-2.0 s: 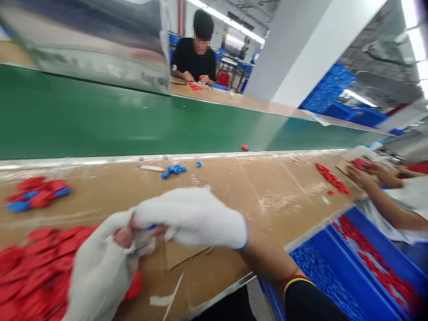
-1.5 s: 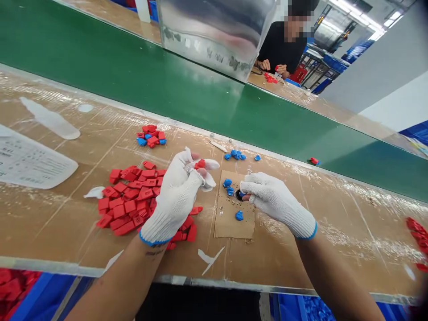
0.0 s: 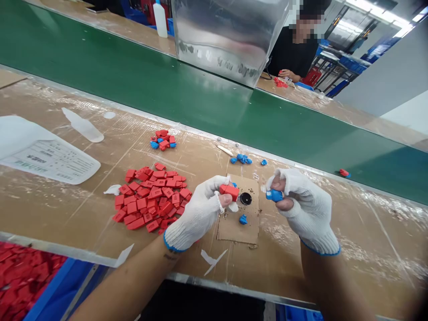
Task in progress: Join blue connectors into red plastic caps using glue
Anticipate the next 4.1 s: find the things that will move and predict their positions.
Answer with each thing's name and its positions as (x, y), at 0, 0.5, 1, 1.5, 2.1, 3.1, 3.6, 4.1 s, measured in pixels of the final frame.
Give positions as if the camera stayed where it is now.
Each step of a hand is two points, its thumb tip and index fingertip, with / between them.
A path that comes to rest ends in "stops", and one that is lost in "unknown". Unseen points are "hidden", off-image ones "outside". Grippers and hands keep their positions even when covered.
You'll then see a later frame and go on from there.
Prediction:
red plastic cap: (229, 192) (234, 195) (230, 195) (241, 212) (238, 210) (239, 220) hidden hidden
blue connector: (275, 195) (256, 202) (256, 206) (259, 208) (251, 211) (252, 223) hidden hidden
left hand: (239, 197)/(230, 197) (238, 192)/(236, 202) (241, 198)/(230, 199) (238, 207)/(229, 229) (239, 203)/(230, 225) (232, 189)/(239, 220) (260, 231)/(248, 242) unknown
right hand: (275, 201)/(273, 193) (254, 206)/(251, 198) (256, 213)/(249, 205) (261, 214)/(254, 208) (248, 214)/(248, 219) (248, 218)/(249, 230) (333, 272)/(257, 233) outside/(239, 294)

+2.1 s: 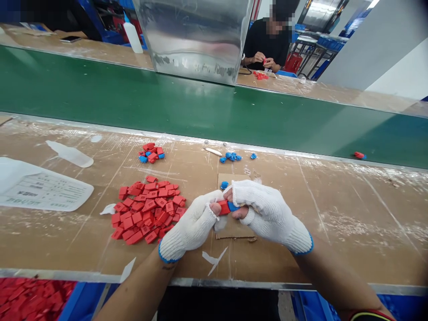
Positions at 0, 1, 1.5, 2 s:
red plastic cap: (223, 207) (222, 217) hidden hidden
blue connector: (233, 206) (234, 217) hidden hidden
left hand: (220, 200)/(220, 223) (209, 189)/(228, 217) (241, 223)/(239, 236) unknown
right hand: (228, 210)/(232, 214) (230, 213)/(233, 223) (289, 247)/(235, 225) (252, 311)/(224, 284)

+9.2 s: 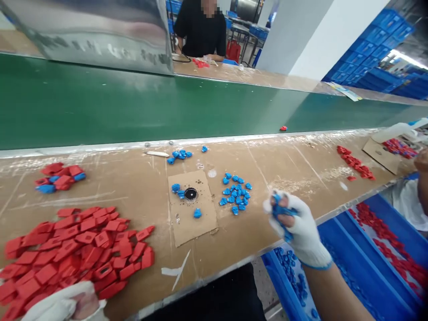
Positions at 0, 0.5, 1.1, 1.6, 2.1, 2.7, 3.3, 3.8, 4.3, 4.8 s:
handful of blue connectors: (282, 214) (221, 190) (221, 199) stops
red plastic cap: hidden hidden hidden hidden (135, 213) (88, 189) (96, 188) (92, 189) (116, 196) (119, 207)
blue connector: hidden hidden hidden hidden (189, 178) (191, 191) (197, 190) (189, 169) (168, 193) (169, 208)
right hand: (275, 215)/(279, 212) (224, 191)/(219, 188) (229, 208)/(225, 209) (234, 182)/(225, 186) (199, 177)/(188, 186) (199, 187)/(188, 195) (204, 185)/(194, 193) (178, 176)/(180, 171) (154, 196)/(158, 196) (122, 225)/(139, 207)

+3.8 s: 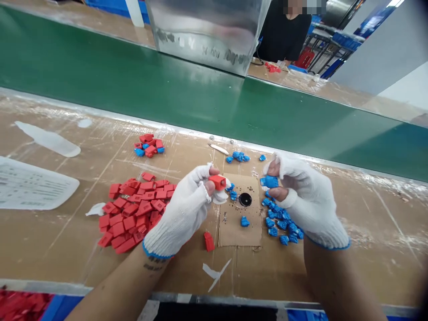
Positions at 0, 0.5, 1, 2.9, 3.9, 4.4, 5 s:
red plastic cap: (217, 182) (240, 199) (265, 221) (319, 165) stops
blue connector: (270, 181) (242, 198) (262, 224) (314, 162) stops
blue connector: hidden hidden hidden (290, 214) (256, 183) (251, 197) (246, 201)
left hand: (224, 180)/(217, 175) (236, 197)/(226, 193) (258, 214)/(243, 215) (199, 177)/(194, 165) (205, 173)/(205, 175) (204, 173)/(196, 156) (205, 172)/(199, 164)
right hand: (264, 187)/(270, 183) (239, 200)/(243, 201) (248, 236)/(244, 214) (285, 214)/(285, 213) (262, 183)/(257, 187) (263, 197)/(251, 199) (260, 201)/(250, 205)

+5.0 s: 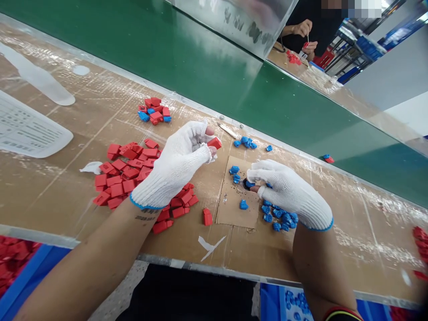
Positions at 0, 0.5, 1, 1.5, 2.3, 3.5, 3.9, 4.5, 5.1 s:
red plastic cap: (214, 144) (213, 142) (215, 145) (233, 179) (230, 183) hidden hidden hidden hidden
blue connector: (250, 185) (255, 185) (258, 184) (261, 177) (250, 184) (255, 227) outside hidden hidden
left hand: (219, 146)/(214, 136) (218, 148)/(213, 139) (220, 150)/(215, 141) (250, 181)/(240, 170) (255, 171)/(245, 188) unknown
right hand: (264, 187)/(254, 189) (271, 189)/(260, 189) (268, 186)/(260, 187) (264, 182)/(267, 168) (260, 181)/(262, 198) (309, 300)/(253, 224) outside (401, 152)/(395, 150) (304, 128)/(306, 129)

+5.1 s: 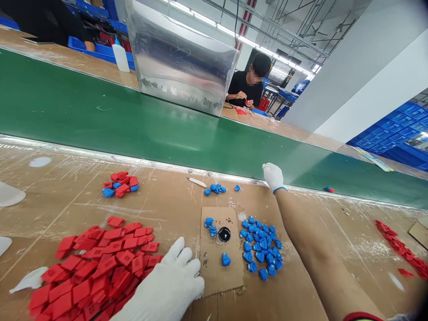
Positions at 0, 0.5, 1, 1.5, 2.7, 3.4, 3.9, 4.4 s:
red plastic cap: (185, 292) (184, 289) (188, 248) (189, 242) (170, 211) (178, 218) (181, 223) (201, 251)
blue connector: hidden hidden hidden (255, 214) (226, 232) (230, 234) (229, 232) (226, 251)
left hand: (192, 283)/(188, 292) (172, 283)/(176, 288) (182, 253)/(190, 255) (183, 247)/(190, 247) (164, 205)/(170, 215) (182, 216)/(177, 219) (186, 226)/(181, 225) (205, 257)/(201, 253)
right hand: (260, 164)/(262, 163) (295, 181)/(290, 181) (261, 225)/(257, 229) (258, 215)/(248, 212) (240, 232)/(229, 238) (242, 231)/(231, 238) (240, 229)/(230, 235) (221, 261)/(223, 252)

